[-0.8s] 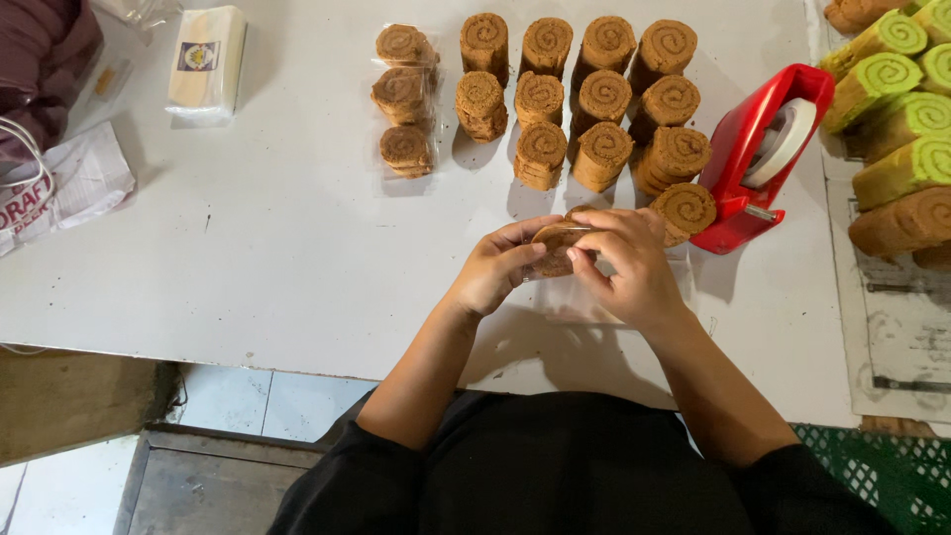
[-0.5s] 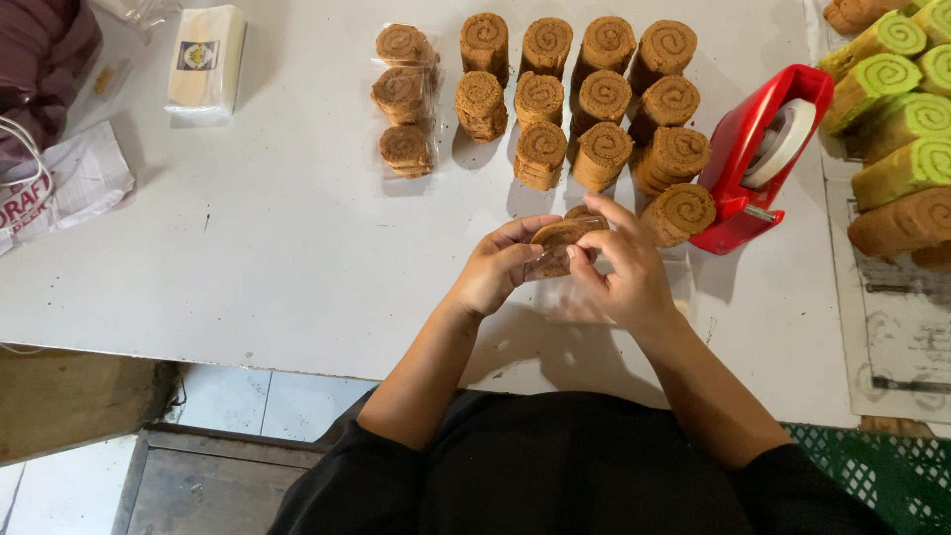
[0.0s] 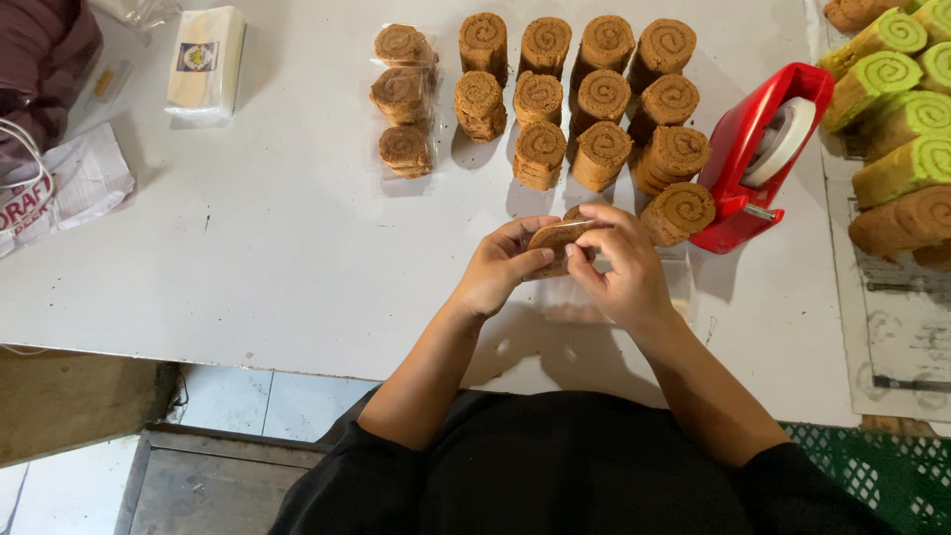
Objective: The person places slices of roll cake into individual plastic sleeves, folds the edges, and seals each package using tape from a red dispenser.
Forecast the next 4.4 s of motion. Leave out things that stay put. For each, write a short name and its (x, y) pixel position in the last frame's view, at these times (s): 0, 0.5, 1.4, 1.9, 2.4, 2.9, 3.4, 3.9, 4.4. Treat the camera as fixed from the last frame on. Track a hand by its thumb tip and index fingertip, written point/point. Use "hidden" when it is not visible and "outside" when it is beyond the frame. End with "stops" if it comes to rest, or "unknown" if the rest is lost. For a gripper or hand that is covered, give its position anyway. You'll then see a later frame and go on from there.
right hand: (571, 244)/(584, 246) (583, 257)/(600, 214) (586, 268)/(593, 267) (587, 266)/(596, 270) (583, 269)/(594, 275) (567, 259)/(570, 228) (571, 249)/(573, 245) (569, 259)/(571, 224) (571, 273)/(578, 237)

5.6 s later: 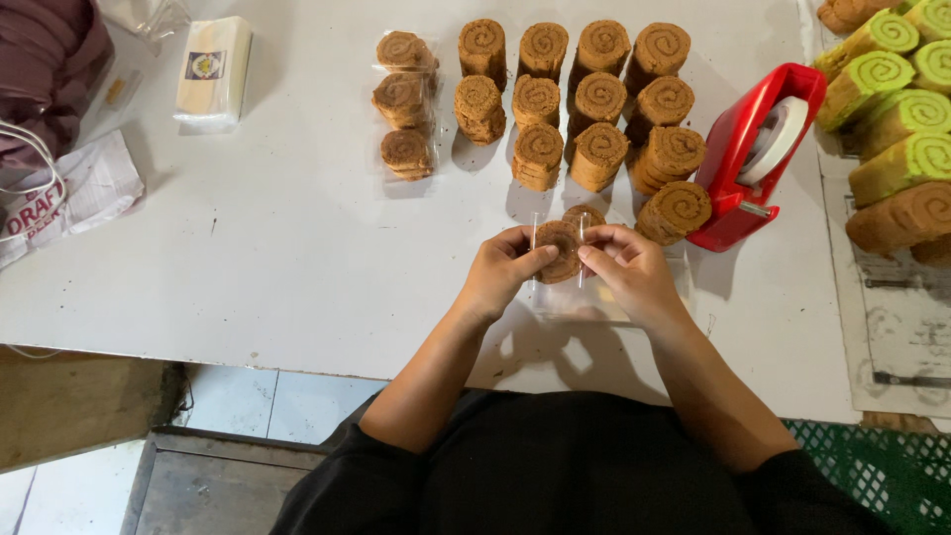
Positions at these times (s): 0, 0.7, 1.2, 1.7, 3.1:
brown roll cake slice in clear plastic sleeve: (556, 251) (560, 251) (607, 256) (603, 257) (576, 260)
piece of clear tape: hidden hidden hidden (748, 199) (612, 281)
left hand: (561, 249)/(555, 239) (567, 252)/(559, 241) (610, 256)/(602, 245) (609, 258)/(605, 244) (579, 260)/(571, 245)
right hand: (580, 251)/(582, 236) (572, 259)/(583, 237) (760, 221)/(776, 215) (751, 201)/(749, 206) (613, 282)/(626, 287)

